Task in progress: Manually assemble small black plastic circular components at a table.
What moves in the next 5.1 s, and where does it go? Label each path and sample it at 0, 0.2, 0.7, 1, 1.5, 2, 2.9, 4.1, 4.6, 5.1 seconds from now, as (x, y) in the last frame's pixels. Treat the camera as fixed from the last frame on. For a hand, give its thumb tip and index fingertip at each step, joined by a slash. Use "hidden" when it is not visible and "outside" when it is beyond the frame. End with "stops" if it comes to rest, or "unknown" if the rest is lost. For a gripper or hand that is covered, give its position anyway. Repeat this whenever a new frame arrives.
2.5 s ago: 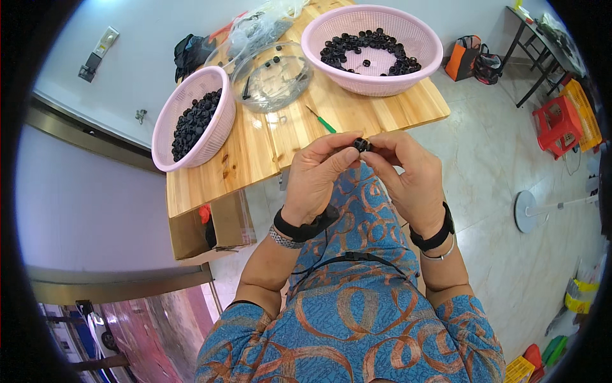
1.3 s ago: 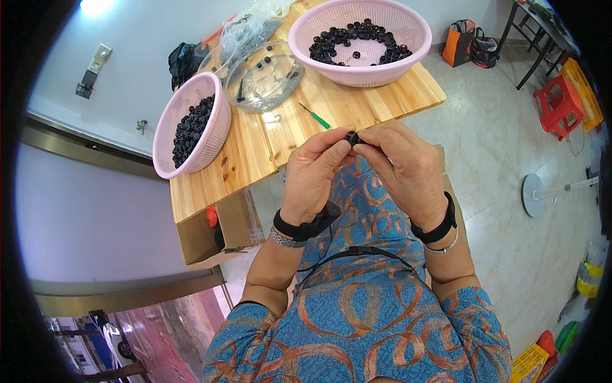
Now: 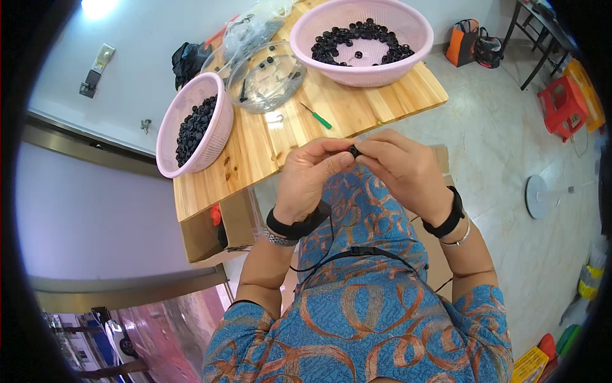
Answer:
black plastic round housing: (352, 151) (356, 152) (360, 164) (369, 183) (365, 187) (365, 172) (321, 164) (297, 181) (288, 177) (298, 175)
small black plastic round insert: (357, 152) (361, 154) (365, 165) (373, 184) (369, 188) (369, 172) (323, 165) (316, 172) (305, 172) (303, 175)
left hand: (347, 157)/(351, 143) (348, 158)/(353, 144) (348, 165)/(356, 154) (358, 181)/(368, 176) (353, 183)/(364, 181) (353, 174)/(368, 167) (312, 170)/(321, 156) (288, 190)/(293, 170) (279, 187)/(287, 170) (288, 183)/(295, 164)
right hand: (370, 160)/(367, 149) (373, 161)/(368, 148) (370, 175)/(360, 152) (380, 197)/(364, 175) (368, 198)/(375, 178) (374, 189)/(366, 169) (332, 173)/(326, 162) (324, 179)/(316, 166) (311, 182)/(306, 165) (308, 183)/(305, 168)

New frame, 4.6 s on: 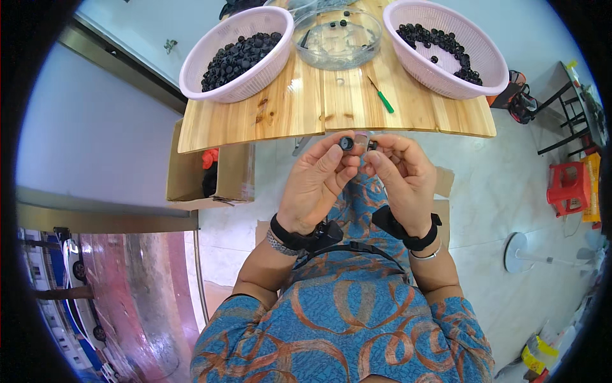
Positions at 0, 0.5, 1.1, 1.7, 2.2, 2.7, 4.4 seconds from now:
black plastic round housing: (346, 144) (357, 146) (359, 143) (366, 144) (366, 147) (360, 145) (369, 161)
small black plastic round insert: (372, 146) (368, 148) (372, 145) (398, 146) (402, 152) (378, 153) (373, 165)
left hand: (334, 151)/(347, 136) (344, 150)/(356, 134) (346, 147)/(360, 133) (355, 148)/(366, 135) (356, 153)/(365, 137) (350, 152)/(360, 137) (361, 168)/(368, 154)
right hand: (375, 158)/(375, 140) (370, 158)/(375, 142) (373, 157)/(375, 140) (406, 151)/(395, 137) (409, 157)/(402, 143) (375, 163)/(385, 147) (380, 172)/(386, 159)

